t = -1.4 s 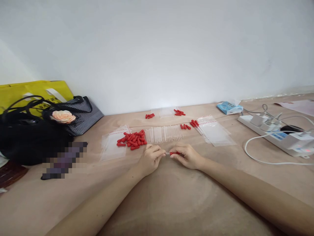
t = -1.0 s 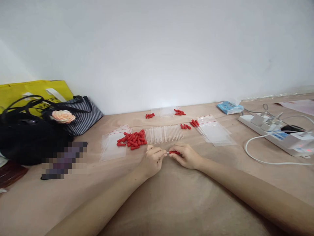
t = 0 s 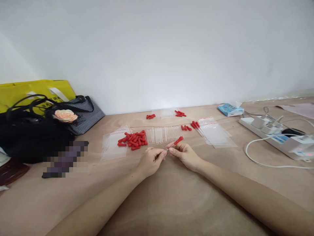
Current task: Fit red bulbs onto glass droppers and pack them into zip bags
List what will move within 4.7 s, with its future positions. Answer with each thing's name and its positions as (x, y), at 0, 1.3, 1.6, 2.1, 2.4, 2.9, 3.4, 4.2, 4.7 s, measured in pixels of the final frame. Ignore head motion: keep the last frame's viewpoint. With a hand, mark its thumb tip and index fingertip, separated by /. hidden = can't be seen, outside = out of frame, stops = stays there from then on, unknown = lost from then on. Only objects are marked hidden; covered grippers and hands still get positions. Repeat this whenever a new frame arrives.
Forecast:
red rubber bulb: (179, 140) (197, 124) stops
glass dropper tube: (170, 147) (201, 134) stops
red rubber bulb: (189, 128) (189, 128) (188, 126) (187, 127) (178, 149) (178, 149) (179, 149) (178, 146) (175, 148)
glass dropper tube: hidden hidden hidden hidden hidden (148, 139) (162, 148) (165, 149) (165, 150)
left hand: (166, 152)/(164, 162) (164, 153)/(165, 154) (163, 153)/(164, 155) (144, 138)/(143, 138) (153, 136)/(150, 137) (151, 135)/(148, 133) (159, 148)/(158, 150) (159, 150)/(161, 147) (162, 150)/(164, 153)
right hand: (169, 150)/(167, 149) (200, 130)/(201, 130) (188, 129)/(189, 130) (186, 131)/(186, 130) (183, 152)/(180, 151) (181, 152)/(178, 150) (178, 151)/(175, 148) (177, 148)/(174, 149) (174, 152)/(173, 152)

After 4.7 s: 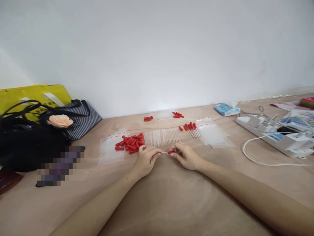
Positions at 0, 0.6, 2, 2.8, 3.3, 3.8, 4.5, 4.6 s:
red rubber bulb: (172, 151) (173, 154) (174, 158) (176, 143) (194, 124) stops
glass dropper tube: (163, 153) (165, 154) (165, 158) (168, 151) (198, 134) stops
red rubber bulb: (185, 127) (185, 127) (185, 127) (185, 127) (185, 127) (185, 126) (177, 146) (177, 149)
left hand: (160, 153)/(162, 156) (161, 154)/(165, 156) (163, 158)/(166, 161) (164, 155)/(165, 164) (164, 157)/(165, 160) (164, 157)/(165, 160) (152, 146)/(151, 148) (152, 142)/(151, 142)
right hand: (172, 154)/(171, 154) (171, 155)/(166, 156) (170, 161)/(167, 161) (170, 151)/(169, 150) (190, 127)/(192, 125) (186, 129)/(187, 130) (182, 148)/(178, 147) (182, 152)/(177, 150)

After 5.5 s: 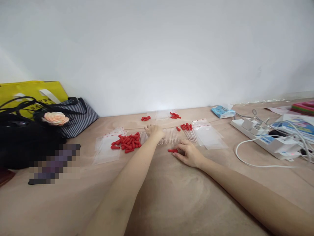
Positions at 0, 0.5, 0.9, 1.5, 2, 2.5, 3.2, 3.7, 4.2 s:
red rubber bulb: (173, 151) (173, 151) (168, 147) (164, 152) (165, 153) (166, 156) (169, 153) stops
glass dropper tube: (153, 138) (157, 148) (155, 152) (157, 152) (159, 154) stops
left hand: (162, 134)/(157, 131) (153, 149)/(154, 152) (151, 153)/(155, 153) (152, 153)/(156, 153) (152, 155)/(160, 155) (154, 158)/(162, 159) (155, 156)/(161, 155) (155, 155)/(157, 156) (155, 156)/(158, 158)
right hand: (174, 154)/(173, 151) (172, 155)/(171, 151) (169, 150)/(168, 151) (165, 154)/(160, 153) (164, 157)/(163, 157) (163, 161)/(162, 161) (166, 156)/(162, 155) (165, 156)/(163, 156) (164, 158)/(163, 158)

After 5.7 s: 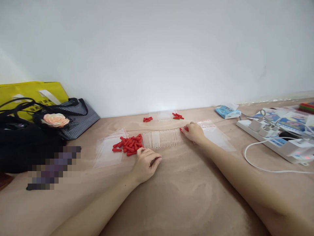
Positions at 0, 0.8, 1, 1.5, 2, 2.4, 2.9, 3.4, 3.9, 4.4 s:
red rubber bulb: (182, 130) (173, 158) (173, 158) (172, 157) (175, 157) (174, 156) (171, 153) (171, 156) (173, 159) (173, 157)
glass dropper tube: hidden hidden (149, 140) (153, 137) (158, 158) (163, 158) (163, 155) (164, 157) stops
left hand: (160, 158)/(161, 160) (152, 140)/(148, 141) (151, 140)/(147, 142) (150, 141)/(147, 145) (151, 159)/(151, 160) (160, 158)/(158, 160) (159, 156)/(160, 158) (161, 157)/(163, 160) (163, 159)/(165, 161) (164, 158)/(165, 160)
right hand: (185, 129)/(186, 131) (177, 161)/(175, 160) (177, 160)/(175, 160) (177, 161)/(176, 159) (177, 160)/(175, 156) (173, 156)/(172, 157) (171, 155)/(166, 156) (169, 160)/(165, 159) (170, 162)/(167, 162) (169, 161)/(167, 161)

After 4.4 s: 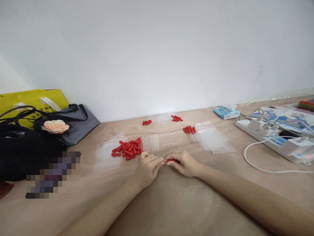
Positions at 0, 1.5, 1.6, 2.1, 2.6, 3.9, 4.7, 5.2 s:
red rubber bulb: (172, 161) (176, 161) (175, 160) (176, 135) (191, 126) hidden hidden hidden
glass dropper tube: (165, 161) (166, 163) (165, 163) (175, 149) (197, 137) hidden hidden hidden
glass dropper tube: hidden hidden hidden hidden hidden (179, 139) (181, 133) (172, 152)
left hand: (163, 162)/(164, 164) (161, 163)/(159, 171) (160, 162)/(159, 171) (163, 162)/(164, 163) (162, 164)/(162, 167) (163, 164)/(162, 168) (135, 148)/(141, 149) (140, 146)/(145, 150)
right hand: (168, 164)/(166, 165) (170, 167)/(168, 165) (170, 168)/(167, 160) (174, 142)/(173, 143) (192, 130)/(191, 127) (180, 138)/(181, 137) (184, 136)/(185, 140) (179, 157)/(179, 158)

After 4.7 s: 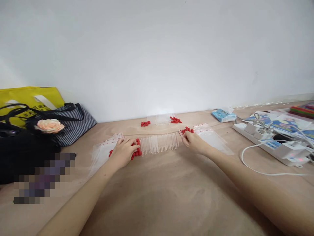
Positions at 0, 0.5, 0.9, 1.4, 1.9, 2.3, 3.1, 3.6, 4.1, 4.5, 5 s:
red rubber bulb: hidden (141, 147) (156, 165) (156, 163) (160, 159) (160, 160) (161, 166) (161, 169) (158, 166) (157, 166) (180, 132)
glass dropper tube: (181, 135) (171, 154) (173, 162) (172, 161) (171, 158) (169, 159) (169, 165) (168, 167) (168, 165) (168, 165) (185, 140)
left hand: (134, 149)/(139, 150) (139, 148)/(144, 151) (148, 166)/(156, 171) (159, 163)/(160, 164) (161, 161)/(164, 160) (162, 160)/(164, 162) (164, 167)/(164, 169) (165, 169)/(165, 172) (163, 168)/(163, 169) (163, 167)/(163, 169) (155, 162)/(156, 153)
right hand: (183, 138)/(184, 142) (178, 159)/(178, 160) (181, 161)/(181, 164) (177, 162)/(179, 159) (177, 156)/(177, 159) (174, 160)/(173, 163) (174, 165)/(173, 168) (172, 166)/(171, 170) (173, 167)/(171, 168) (172, 166)/(170, 168) (185, 141)/(184, 142)

